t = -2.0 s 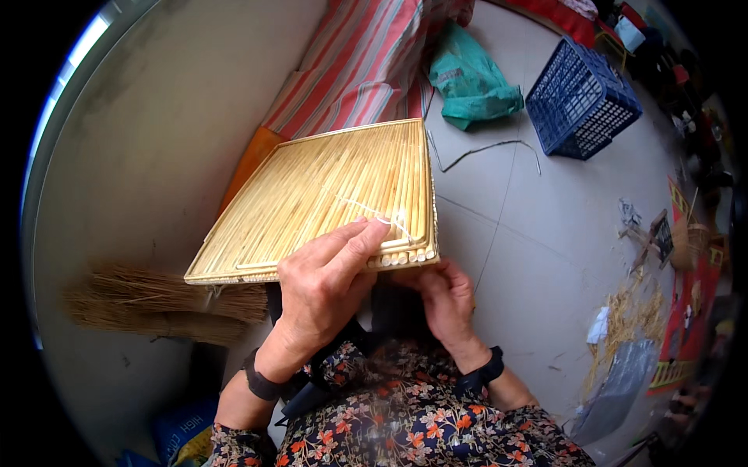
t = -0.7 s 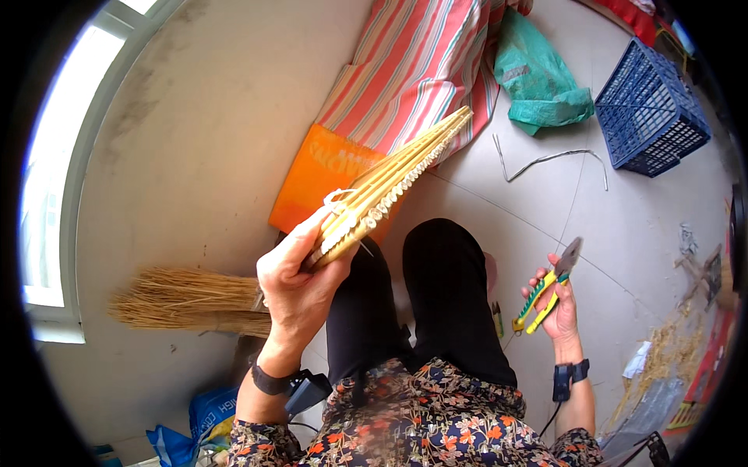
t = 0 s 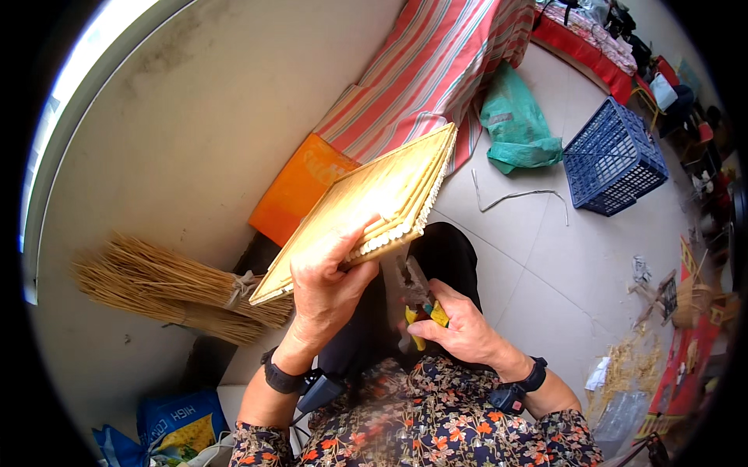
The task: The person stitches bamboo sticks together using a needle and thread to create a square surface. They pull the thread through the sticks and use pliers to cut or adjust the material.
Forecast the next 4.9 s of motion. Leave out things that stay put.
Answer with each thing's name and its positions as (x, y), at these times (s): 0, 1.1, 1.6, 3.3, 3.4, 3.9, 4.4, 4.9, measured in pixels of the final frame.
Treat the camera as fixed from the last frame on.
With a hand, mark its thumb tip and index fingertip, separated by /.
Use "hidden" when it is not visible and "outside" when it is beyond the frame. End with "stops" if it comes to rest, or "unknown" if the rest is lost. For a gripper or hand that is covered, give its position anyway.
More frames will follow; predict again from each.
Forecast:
square bamboo stick panel: (368, 208) (372, 193) (368, 203) (375, 218) (374, 218) (376, 220) (375, 221) (371, 179)
yellow and green pliers: (422, 301) (416, 302) (501, 292) hidden hidden hidden hidden hidden
needle with white thread: hidden (385, 251) (389, 246) (466, 290) (466, 288) (476, 311) (465, 314) (354, 218)
left hand: (369, 254)/(370, 212) (349, 236)/(337, 198) (360, 248)/(358, 206) (400, 291)/(407, 263) (400, 291)/(407, 263) (401, 293)/(410, 271) (385, 286)/(395, 249) (337, 228)/(327, 198)
right hand: (409, 326)/(409, 302) (400, 324)/(411, 303) (493, 297)/(483, 281) (482, 286)/(479, 290) (485, 284)/(481, 289) (500, 285)/(496, 296) (497, 290)/(493, 302) (377, 232)/(367, 224)

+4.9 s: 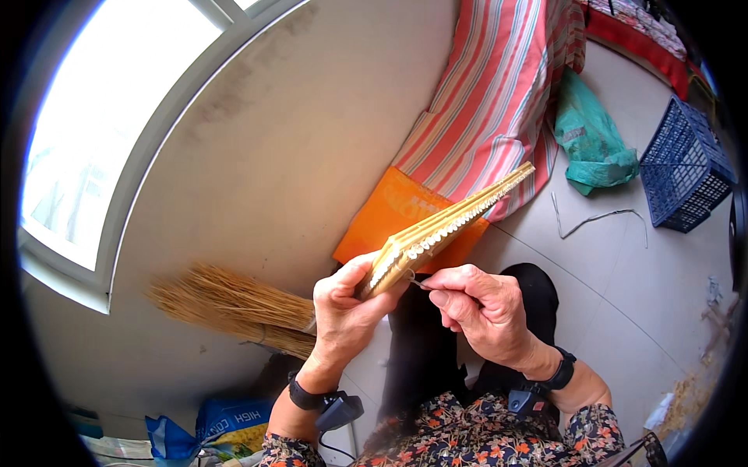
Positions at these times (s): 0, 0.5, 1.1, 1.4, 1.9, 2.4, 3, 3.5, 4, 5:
square bamboo stick panel: (438, 231) (427, 223) (430, 228) (445, 239) (447, 265) (446, 278) (450, 294) (452, 290) (459, 294) (451, 268)
needle with white thread: (416, 281) (403, 270) (407, 275) (434, 292) (463, 338) (487, 377) (490, 397) hidden hidden (464, 317)
left hand: (403, 283)/(393, 252) (394, 275)/(383, 244) (397, 280)/(387, 250) (413, 294)/(405, 263) (456, 333)/(465, 304) (470, 352)/(474, 329) (477, 368)/(488, 348) (479, 368)/(489, 351) (475, 367)/(483, 346) (433, 307)/(434, 278)
right hand: (438, 295)/(429, 288) (425, 284)/(419, 272) (425, 288)/(419, 275) (454, 304)/(446, 292) (506, 346)/(500, 341) (506, 366)/(492, 370) (516, 381)/(496, 379) (518, 385)/(500, 381) (515, 386)/(505, 383) (483, 337)/(474, 323)

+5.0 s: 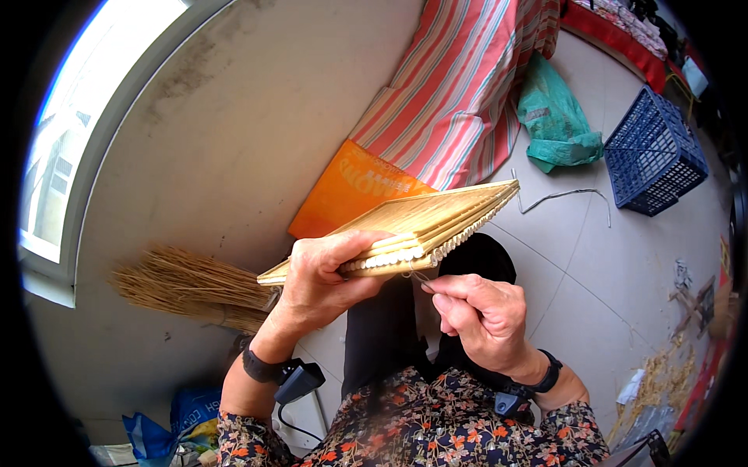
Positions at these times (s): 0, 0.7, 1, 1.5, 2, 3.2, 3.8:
square bamboo stick panel: (403, 228) (396, 230) (399, 234) (396, 235) (400, 239) (407, 243) (404, 234)
needle with white thread: (418, 278) (432, 295) (453, 310) hidden hidden (479, 345) hidden
left hand: (385, 270)/(385, 238) (387, 288)/(406, 249) (400, 298)/(422, 262) (406, 306)/(425, 270) (419, 313)/(433, 280) (450, 325)/(463, 301) (454, 321)/(464, 300)
right hand: (440, 300)/(430, 285) (448, 306)/(440, 298) (463, 319)/(453, 314) (463, 315)/(453, 312) (462, 320)/(455, 320) (497, 339)/(489, 291) (492, 334)/(486, 286)

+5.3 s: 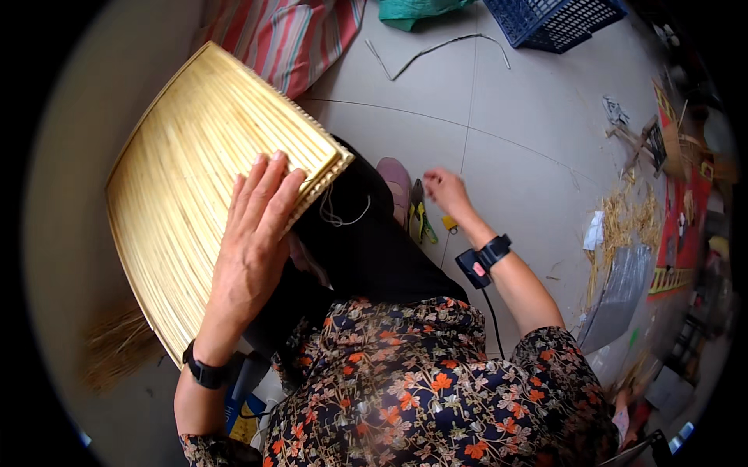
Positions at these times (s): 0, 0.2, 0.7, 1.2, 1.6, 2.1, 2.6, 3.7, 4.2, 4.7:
yellow and green pliers: (418, 208) (418, 208) (418, 222) (424, 269) (387, 307) (368, 277) (359, 271) (364, 267) (366, 271) (372, 276)
needle with white thread: (342, 215) (337, 224) (342, 251) (351, 235) (349, 229) (348, 226) (353, 208) stops
left hand: (266, 234)/(299, 171) (267, 244)/(300, 179) (292, 262)/(301, 213) (301, 253)/(316, 208) (304, 242)/(321, 196) (301, 239)/(325, 190) (307, 240)/(324, 189) unknown
right hand: (423, 180)/(425, 177) (416, 218)/(422, 207) (424, 230)/(429, 225) (450, 289)/(438, 255) (414, 326)/(391, 309) (383, 293)/(382, 275) (374, 287)/(378, 272) (368, 283)/(377, 272) (367, 290)/(378, 281) (368, 297)/(378, 286)

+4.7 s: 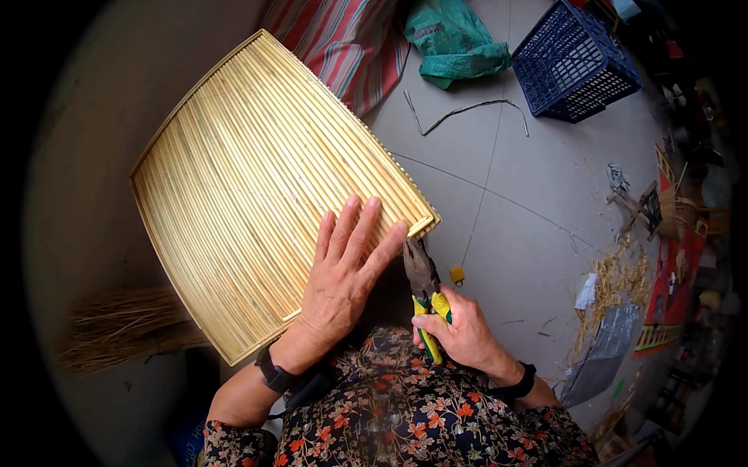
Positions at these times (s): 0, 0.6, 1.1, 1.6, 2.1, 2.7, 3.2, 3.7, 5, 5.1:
yellow and green pliers: (427, 297) (401, 341) (468, 245) (439, 268) (443, 272) hidden hidden hidden hidden hidden
needle with white thread: (408, 238) (376, 263) (417, 239) (420, 239) (422, 239) (461, 233) (462, 289) (418, 259) (410, 274) (410, 274)
left hand: (367, 262)/(404, 223) (371, 260)/(404, 217) (368, 261)/(398, 218) (369, 268)/(395, 227) (356, 260)/(397, 221) (353, 258)/(396, 215) (358, 262)/(398, 224) (359, 261)/(386, 220) (361, 270)/(387, 228) (361, 270)/(387, 228)
right hand: (413, 317)/(420, 309) (398, 369)/(403, 345) (462, 252)/(457, 253) (433, 274)/(440, 269) (422, 241)/(419, 227) (507, 240)/(503, 237) (504, 369)/(523, 347) (436, 271)/(443, 269) (427, 268)/(421, 255) (428, 266)/(420, 255)

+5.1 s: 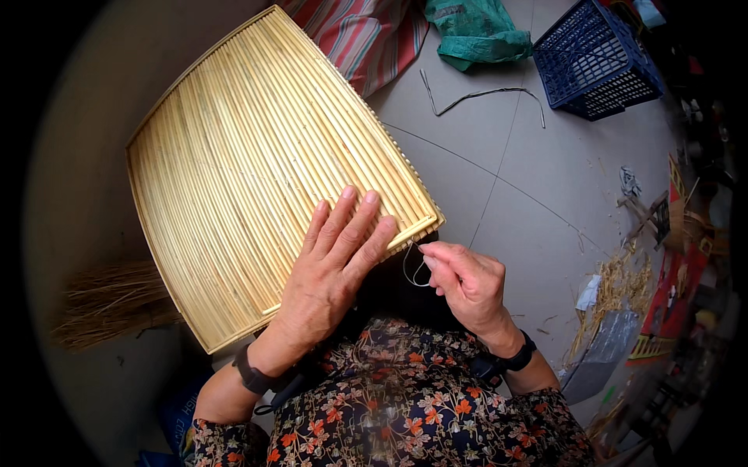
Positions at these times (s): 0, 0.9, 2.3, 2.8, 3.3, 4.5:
square bamboo stick panel: (267, 170) (261, 170) (254, 174) (255, 182) (254, 195) (262, 207)
needle with white thread: (413, 266) (410, 266) (360, 217) (352, 180) (351, 225) (388, 248)
left hand: (361, 257)/(392, 216) (363, 262)/(385, 216) (350, 265)/(371, 226) (345, 277)/(364, 240) (341, 305)/(353, 283) (342, 303)/(347, 282)
right hand: (433, 259)/(425, 246) (424, 258)/(427, 247) (335, 189)/(355, 199) (349, 118)/(348, 128) (370, 221)/(366, 224) (417, 296)/(422, 293)

